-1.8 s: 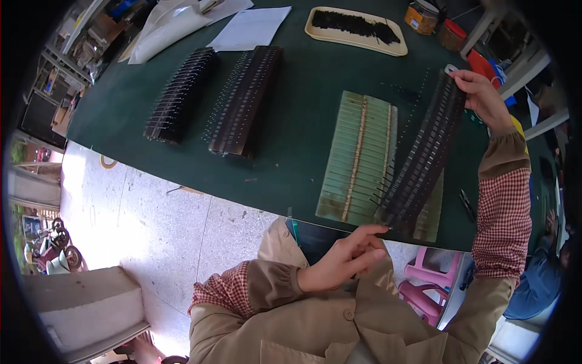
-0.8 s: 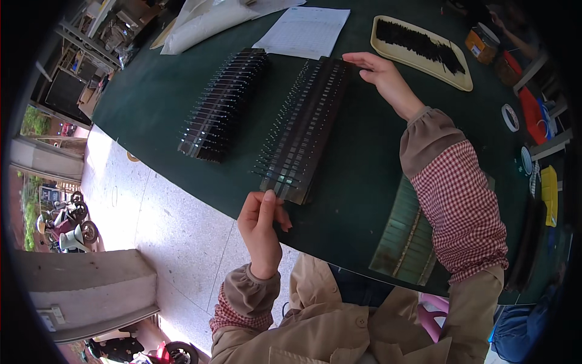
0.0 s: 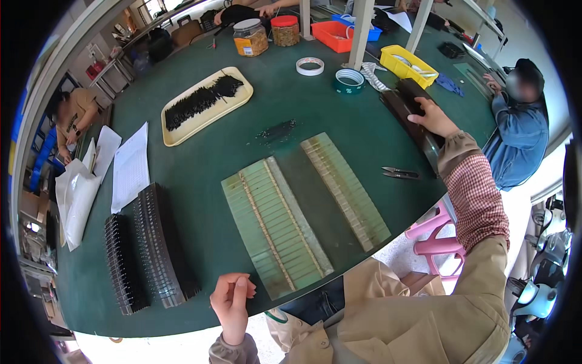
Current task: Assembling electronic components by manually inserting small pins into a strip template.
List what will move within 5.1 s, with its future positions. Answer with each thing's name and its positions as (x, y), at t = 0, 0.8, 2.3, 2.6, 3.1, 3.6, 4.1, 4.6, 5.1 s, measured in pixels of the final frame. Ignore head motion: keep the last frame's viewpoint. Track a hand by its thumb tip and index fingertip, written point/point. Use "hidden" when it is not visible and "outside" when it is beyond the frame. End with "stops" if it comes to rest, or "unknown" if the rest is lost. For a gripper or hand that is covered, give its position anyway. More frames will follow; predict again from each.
brown strip with silver stripe: (424, 109) (403, 94) (313, 204) (314, 208) (313, 208) (313, 204) stops
black thread snips: (401, 173) (401, 173) (401, 173) (401, 173) (401, 173) (401, 173) (393, 155) hidden hidden
left hand: (238, 278)/(244, 278) (258, 262)/(263, 263) (306, 228)/(301, 204) (314, 231)/(305, 207) (308, 231)/(306, 207) (310, 230)/(306, 207) (308, 231)/(306, 212) (302, 234)/(303, 219) (299, 233)/(301, 218)
right hand: (411, 118)/(417, 97) (410, 106)/(403, 80) (327, 201)/(317, 179) (325, 199)/(315, 175) (325, 207)/(314, 179) (328, 208)/(314, 178) (407, 166)/(397, 146) (282, 134)/(277, 121) (279, 136)/(277, 130)

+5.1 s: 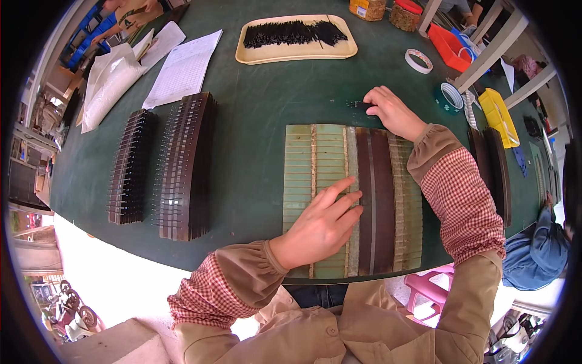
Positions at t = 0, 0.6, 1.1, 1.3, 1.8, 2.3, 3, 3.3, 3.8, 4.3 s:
bunch of small black pins: (366, 106) (401, 77) (400, 83) (388, 89) (402, 92) (457, 179) (457, 189) (403, 214) (392, 222) (395, 252)
left hand: (347, 222)/(359, 209) (350, 220)/(360, 209) (351, 219)/(359, 209) (348, 220)/(357, 210) (346, 217)/(355, 209) (341, 215)/(350, 207) (340, 211)/(347, 206) (348, 222)/(351, 215) (365, 229)/(362, 226) (338, 266)/(345, 259)
right hand: (367, 112)/(370, 104) (397, 75)/(389, 78) (392, 81)/(384, 81) (380, 90)/(377, 91) (385, 89)/(384, 96) (445, 171)/(439, 164) (444, 177)/(432, 169) (390, 222)/(375, 223) (376, 233)/(374, 227) (383, 260)/(376, 248)

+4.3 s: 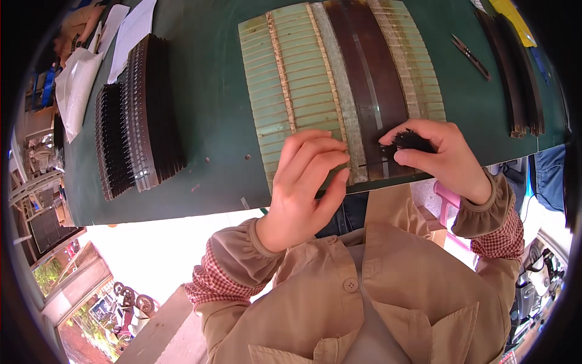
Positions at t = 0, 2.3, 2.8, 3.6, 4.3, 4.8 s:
bunch of small black pins: (412, 143) (403, 143) (418, 139) (408, 135) (453, 105) (483, 86)
left hand: (339, 172)/(345, 161) (332, 183)/(341, 167) (345, 188)/(358, 160) (332, 171)/(340, 157) (130, 62)/(126, 41) (123, 65)/(107, 75)
right hand: (400, 158)/(388, 143) (391, 153)/(389, 141) (402, 147)/(404, 136) (394, 144)/(395, 135) (448, 100)/(434, 101) (479, 79)/(470, 74)

